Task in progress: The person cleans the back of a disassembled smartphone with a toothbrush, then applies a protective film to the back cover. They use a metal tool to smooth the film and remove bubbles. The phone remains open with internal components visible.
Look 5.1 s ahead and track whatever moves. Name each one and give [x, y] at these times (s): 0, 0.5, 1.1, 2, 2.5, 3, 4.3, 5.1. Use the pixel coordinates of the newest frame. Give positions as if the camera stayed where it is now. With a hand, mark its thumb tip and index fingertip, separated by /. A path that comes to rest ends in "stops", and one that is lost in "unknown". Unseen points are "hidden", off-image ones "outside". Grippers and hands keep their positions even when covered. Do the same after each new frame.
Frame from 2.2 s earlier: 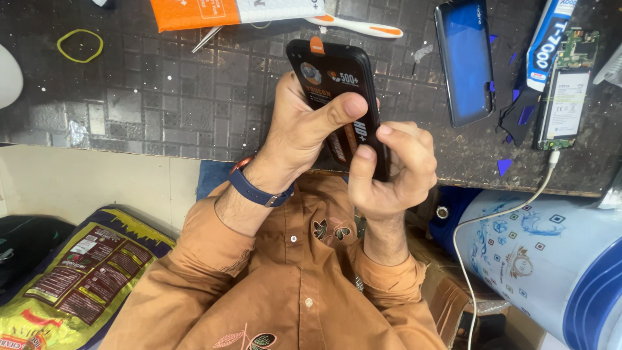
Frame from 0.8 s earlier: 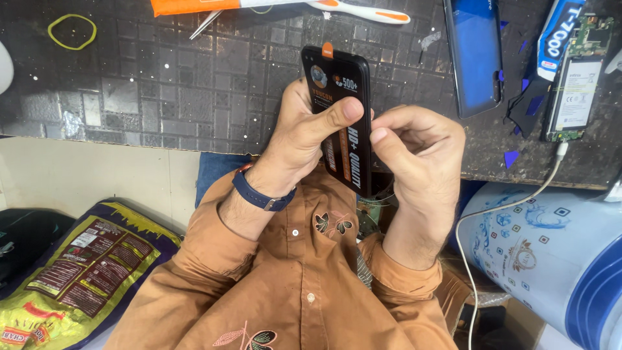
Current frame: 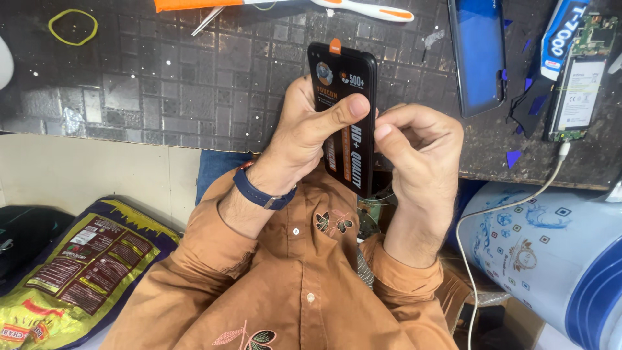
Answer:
black smartphone with open back: [344, 117] [343, 115] [344, 107] [346, 102] [352, 103] [359, 103] [374, 102] [371, 104]
left hand: [361, 105]/[355, 106] [359, 101]/[355, 98] [366, 90]/[361, 89] [366, 84]/[363, 86] [368, 83]/[365, 80] [379, 82]/[378, 83] [343, 58]/[377, 75] [341, 60]/[374, 74]
right hand: [380, 127]/[379, 124] [376, 123]/[378, 121] [374, 134]/[386, 122] [373, 124]/[388, 106] [377, 121]/[393, 102] [386, 122]/[401, 103] [406, 117]/[419, 100] [405, 116]/[417, 102]

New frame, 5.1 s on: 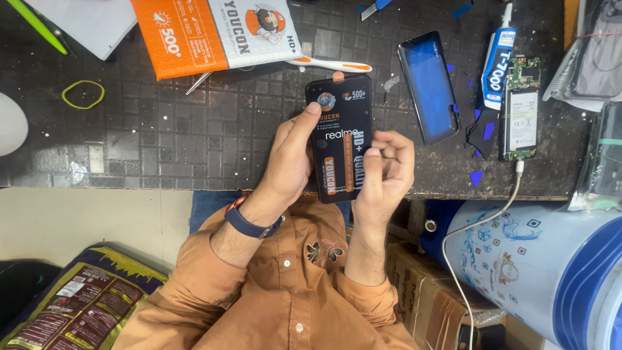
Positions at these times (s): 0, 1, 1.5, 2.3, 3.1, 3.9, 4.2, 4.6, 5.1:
left hand: [311, 107]/[341, 115] [308, 107]/[342, 117] [309, 109]/[343, 121] [303, 98]/[344, 110] [314, 116]/[347, 129] [311, 114]/[344, 125] [311, 112]/[344, 128] [310, 113]/[343, 128] [318, 117]/[350, 137]
right hand: [372, 147]/[380, 134] [375, 148]/[381, 137] [379, 146]/[382, 136] [347, 162]/[366, 138] [364, 146]/[372, 126] [362, 148]/[370, 129] [361, 149]/[369, 130] [362, 147]/[371, 128] [360, 152]/[369, 121]

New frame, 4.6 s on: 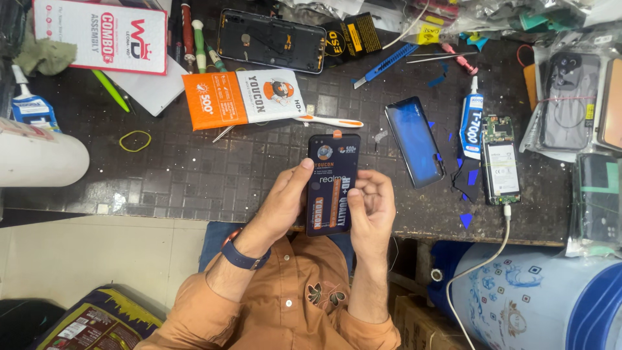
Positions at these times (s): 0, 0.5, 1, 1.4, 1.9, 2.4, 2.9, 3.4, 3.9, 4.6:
black smartphone with open back: [331, 185] [337, 189] [349, 183] [353, 187] [395, 194] [380, 191] [379, 194] [348, 201] [317, 192] [319, 191]
orange and white Youcon packet: [244, 98] [244, 98] [244, 97] [236, 80] [286, 155] [289, 157] [299, 174] [279, 183] stops
left hand: [307, 160]/[336, 172] [313, 162]/[341, 179] [226, 134]/[212, 90] [214, 120]/[210, 105] [269, 191]/[275, 175] [294, 196]/[282, 159] [293, 196]/[294, 166] [297, 186]/[288, 140] [323, 189]/[336, 157] [327, 194]/[327, 167]
right hand: [352, 187]/[359, 172] [349, 191]/[357, 166] [365, 188]/[367, 161] [368, 188]/[367, 162] [407, 180]/[374, 163] [390, 180]/[361, 161] [417, 198]/[374, 161] [407, 194]/[334, 178] [359, 195]/[325, 182] [346, 180]/[351, 183]

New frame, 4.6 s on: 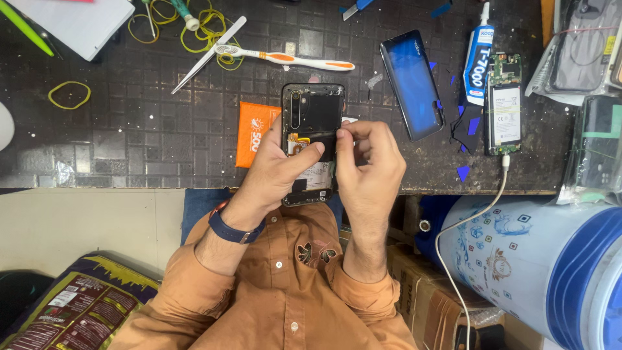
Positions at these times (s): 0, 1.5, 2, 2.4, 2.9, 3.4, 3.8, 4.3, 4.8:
black smartphone with open back: [311, 144] [310, 146] [312, 146] [308, 145] [313, 148] [310, 148] [315, 145] [365, 161] [347, 144]
orange and white Youcon packet: [264, 134] [264, 134] [264, 134] [264, 134] [264, 134] [264, 134] [264, 134] [264, 134] [279, 153]
left hand: [321, 148]/[320, 115] [322, 145]/[327, 107] [321, 146]/[329, 114] [318, 145]/[324, 109] [323, 149]/[329, 117] [319, 148]/[324, 110] [325, 150]/[331, 112] [291, 154]/[279, 118] [309, 188]/[256, 129]
right hand: [343, 130]/[349, 133] [344, 160]/[355, 148] [343, 144]/[347, 144] [401, 137]/[379, 150] [342, 152]/[347, 153] [391, 140]/[394, 140] [332, 163]/[342, 149] [370, 174]/[398, 133] [343, 156]/[417, 140]

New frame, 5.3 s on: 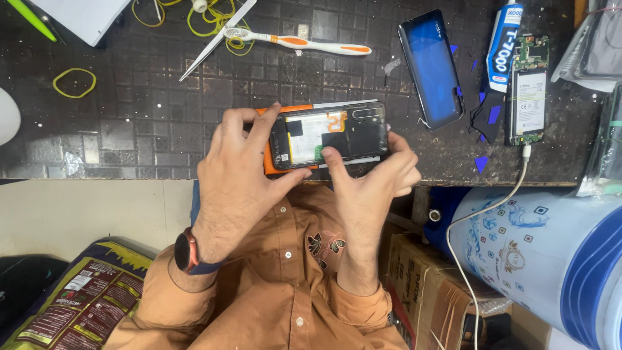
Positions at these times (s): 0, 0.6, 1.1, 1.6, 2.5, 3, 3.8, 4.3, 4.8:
black smartphone with open back: [328, 135] [315, 137] [319, 135] [361, 132] [353, 138] stops
orange and white Youcon packet: [311, 109] [311, 109] [311, 109] [281, 121] [396, 120] stops
white and orange toothbrush: [297, 43] [293, 41] [388, 16] [413, 188] [381, 160] [380, 151] [394, 160] [388, 145] [432, 167]
left hand: [303, 176]/[274, 106] [301, 174]/[272, 108] [297, 174]/[265, 106] [373, 166]/[364, 90] [359, 167]/[357, 101] [354, 168]/[356, 101] stops
right hand: [324, 151]/[390, 136] [318, 69]/[320, 41] [389, 48]/[398, 18] [407, 192]/[418, 166] [387, 196]/[380, 156] [384, 187]/[381, 148] [371, 152]/[379, 153] [379, 146]/[390, 148] [415, 158]/[413, 162]

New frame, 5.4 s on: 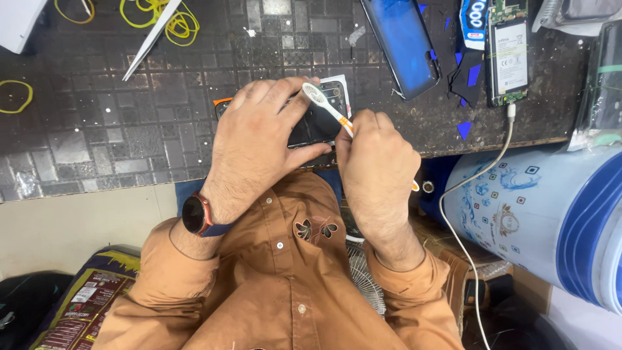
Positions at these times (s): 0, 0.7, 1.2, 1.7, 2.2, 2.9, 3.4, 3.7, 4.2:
white and orange toothbrush: [350, 128] [377, 142] [348, 130] [344, 127] [352, 125] [344, 139] [351, 176] [370, 153] [349, 135]
left hand: [323, 149]/[308, 94] [320, 151]/[311, 79] stops
right hand: [345, 128]/[361, 133] [375, 150]/[382, 117] [360, 166]/[353, 132] [356, 160]/[347, 126] [360, 163]/[357, 129] [351, 169]/[350, 135] [352, 185]/[355, 155] [349, 145]/[360, 132] [345, 136]/[357, 143]

